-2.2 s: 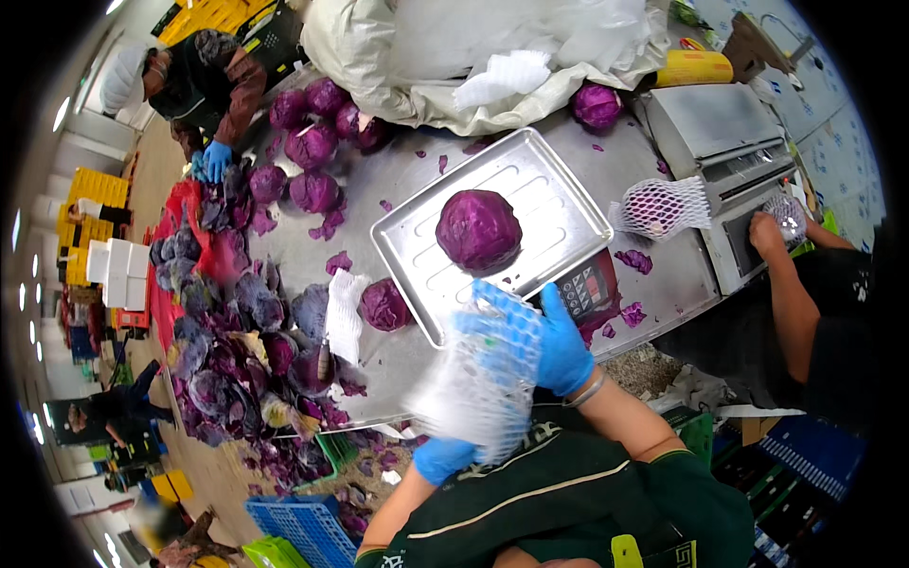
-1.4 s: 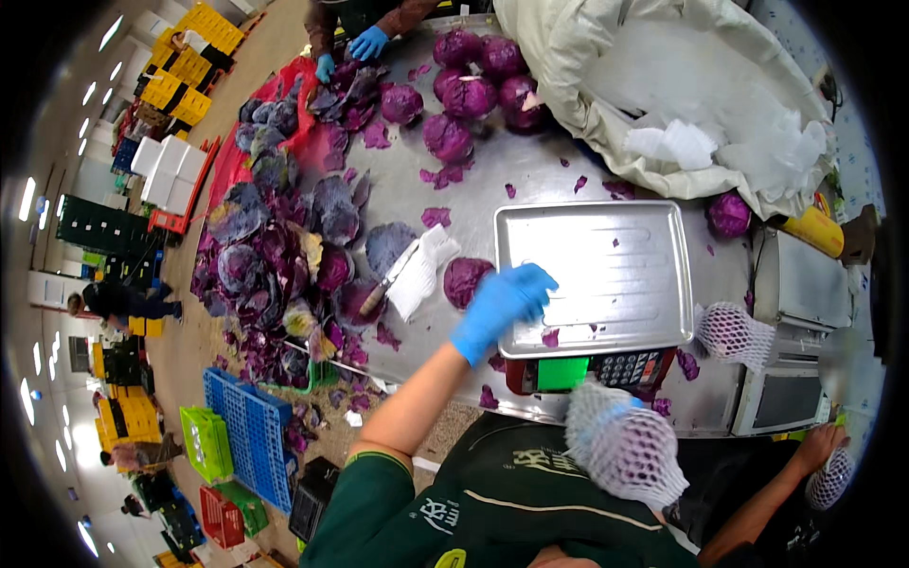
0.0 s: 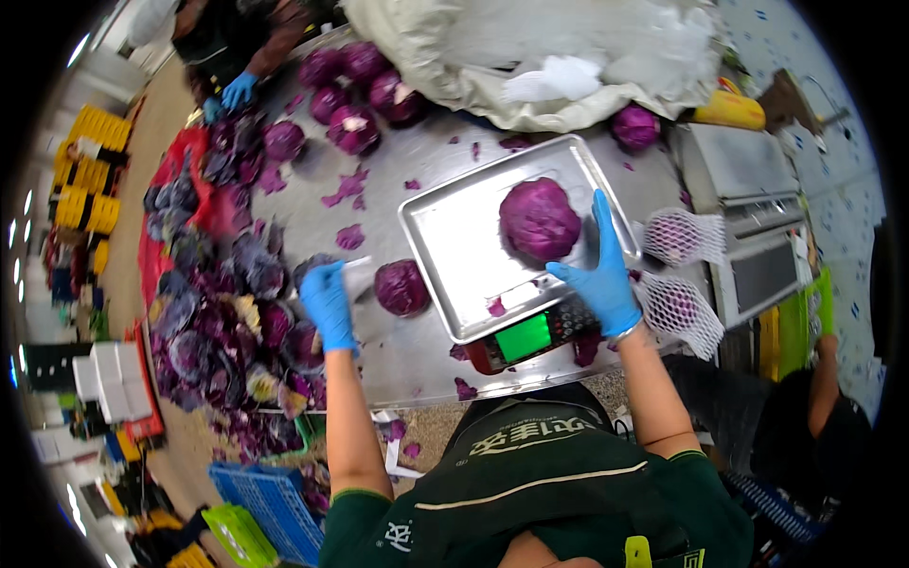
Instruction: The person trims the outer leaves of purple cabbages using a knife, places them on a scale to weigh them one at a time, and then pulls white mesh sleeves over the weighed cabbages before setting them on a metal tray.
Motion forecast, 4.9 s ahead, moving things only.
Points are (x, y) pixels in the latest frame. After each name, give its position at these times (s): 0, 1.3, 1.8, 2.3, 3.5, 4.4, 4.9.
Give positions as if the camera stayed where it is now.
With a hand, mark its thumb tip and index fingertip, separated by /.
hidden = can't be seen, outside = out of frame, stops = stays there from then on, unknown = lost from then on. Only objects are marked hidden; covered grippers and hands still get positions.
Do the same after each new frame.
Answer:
purple cabbage: (540, 220) (540, 220) (550, 249) (668, 323) (683, 306) stops
purple cabbage: (635, 126) (635, 126) (635, 126) (627, 131) (543, 228) stops
white foam mesh sleeve: (352, 278) (529, 374) (534, 274) (668, 322) (685, 306) stops
white foam mesh sleeve: (551, 80) (551, 80) (551, 80) (551, 80) (526, 102) (440, 372) (429, 369)
left hand: (340, 278)/(332, 265) (514, 385)/(515, 356) (498, 244)/(497, 253) (644, 122)/(609, 110) (463, 217)/(460, 183) (388, 362)/(385, 339) (454, 325)/(462, 310)
right hand: (548, 271)/(593, 201) (564, 329)/(543, 305) (587, 230)/(561, 226) (694, 326)/(691, 311) (565, 86)/(566, 71) (492, 357)/(482, 332) (467, 382)/(470, 318)

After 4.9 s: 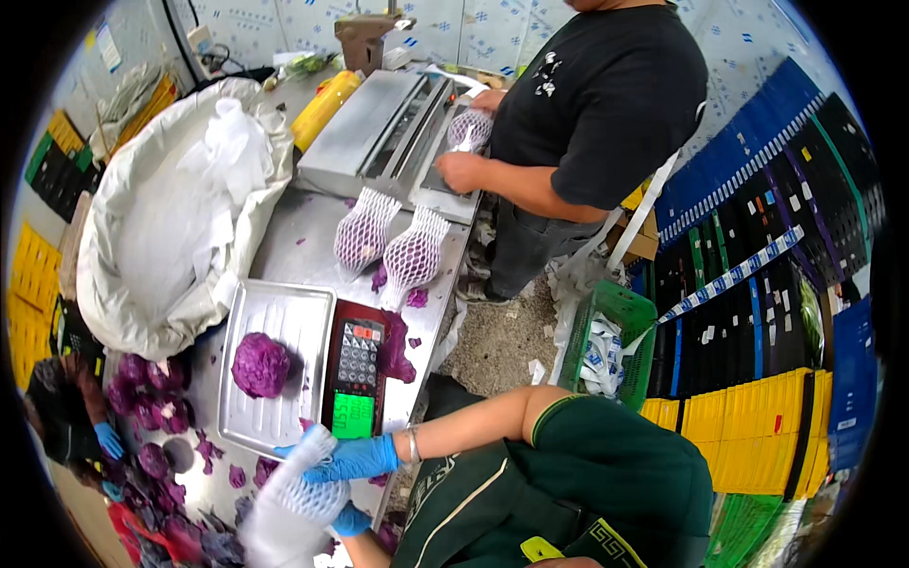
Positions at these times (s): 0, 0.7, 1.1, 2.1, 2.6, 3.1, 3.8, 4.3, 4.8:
purple cabbage: (261, 365) (263, 373) (366, 330) (362, 270) (317, 131) stops
purple cabbage: (170, 413) (170, 413) (170, 413) (171, 420) (230, 380) (249, 384) stops
white foam mesh sleeve: (295, 504) (279, 382) (357, 326) (369, 268) (320, 129) stops
white foam mesh sleeve: hidden hidden hidden hidden hidden hidden (270, 460) outside (341, 541)
left hand: (291, 467)/(287, 456) (272, 410)/(275, 406) (283, 375)/(295, 376) (182, 413)/(155, 422) (222, 408)/(222, 392) (262, 391)/(227, 390) (297, 493)/(298, 477) (298, 538)/(290, 538) (296, 504)/(294, 500)
right hand: (313, 489)/(282, 457) (308, 307)/(315, 315) (292, 254)/(295, 262) (339, 225)/(336, 205) (252, 414)/(216, 338) (232, 249)/(229, 242) (257, 439)/(253, 444) (313, 512)/(312, 514) (325, 485)/(309, 474)

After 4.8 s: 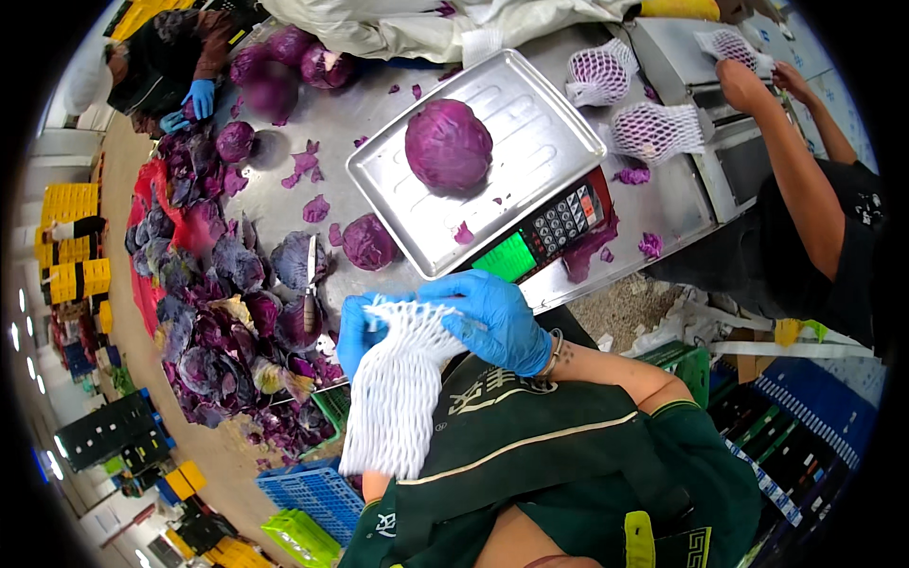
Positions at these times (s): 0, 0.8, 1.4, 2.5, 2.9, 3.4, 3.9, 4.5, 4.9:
purple cabbage: (449, 145) (474, 151) (659, 210) hidden hidden hidden (645, 186) stops
small purple cabbage: (369, 241) (369, 241) (369, 241) (323, 177) (340, 232) (357, 229) stops
purple cabbage: (236, 141) (236, 141) (236, 141) (236, 141) (236, 141) (222, 161) (442, 126) stops
white foam mesh sleeve: (398, 383) (484, 177) (666, 205) (647, 185) stops
white foam mesh sleeve: hidden hidden hidden hidden hidden hidden outside (471, 282) (439, 347)
left hand: (384, 308)/(384, 301) (414, 174)/(429, 191) (337, 200)/(300, 189) (374, 188)/(319, 152) (348, 217)/(325, 198) (219, 152)/(221, 155) (454, 177)/(445, 78) (416, 272)/(410, 258) (408, 283)/(406, 269)
right hand: (445, 321)/(433, 294) (517, 118)/(500, 131) (699, 193)/(677, 182) (566, 96)/(552, 90) (591, 119)/(581, 116) (497, 31)/(482, 23) outside (530, 231)/(520, 210) (468, 315)/(445, 284)

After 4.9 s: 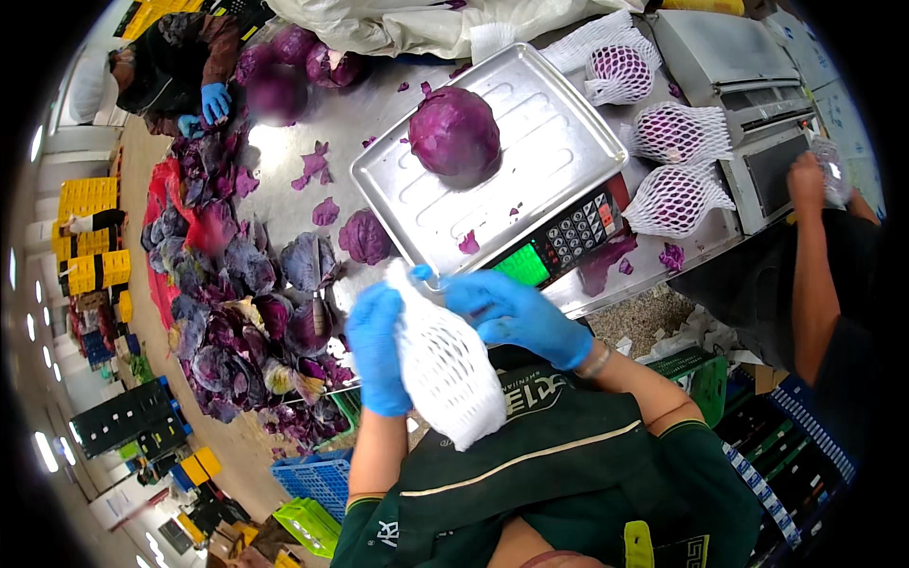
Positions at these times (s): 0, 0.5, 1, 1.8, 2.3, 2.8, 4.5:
purple cabbage: (453, 133) (453, 133) (520, 179) (719, 118) (680, 80) stops
purple cabbage: (276, 92) (276, 92) (276, 92) (286, 96) (316, 152) (434, 183) (434, 183)
white foam mesh sleeve: (445, 362) (567, 343) (540, 207) (724, 120) (679, 74) stops
white foam mesh sleeve: hidden hidden hidden hidden hidden outside (362, 351)
left hand: (412, 301)/(411, 285) (510, 357)/(518, 333) (419, 196)/(437, 202) (282, 85)/(251, 99) (283, 142)/(310, 134) (356, 153)/(361, 133) (352, 329)/(338, 308)
right hand: (473, 337)/(452, 301) (563, 270)/(537, 252) (544, 153)/(513, 148) (736, 116)/(724, 110) (498, 38)/(477, 32) (505, 1)/outside (405, 289)/(384, 276)

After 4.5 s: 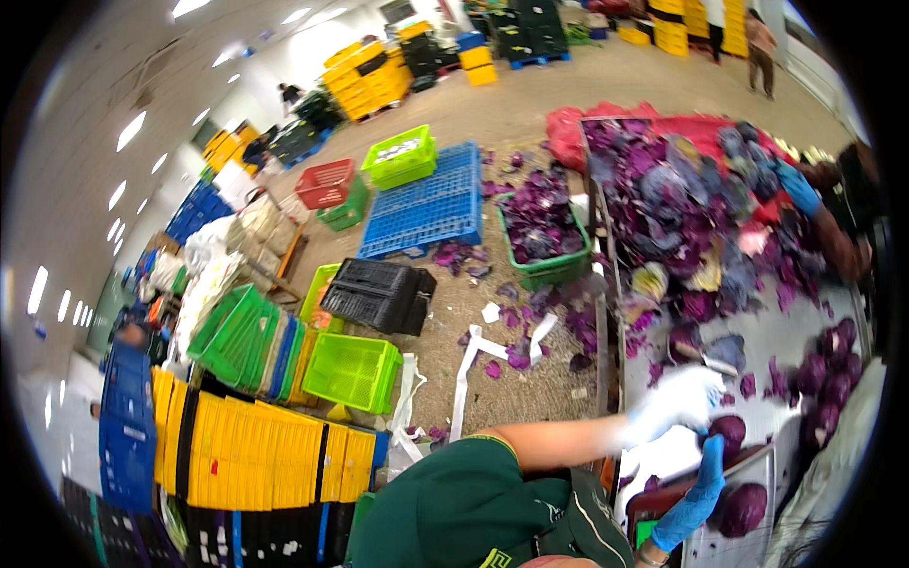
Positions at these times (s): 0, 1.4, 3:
purple cabbage: (740, 508) (740, 508) outside
white foam mesh sleeve: (670, 406) (656, 437) outside
left hand: (699, 417)/(715, 410) (674, 458)/(687, 451) (800, 310)/(804, 269)
right hand: (706, 475)/(712, 449) (662, 477)/(674, 462) outside

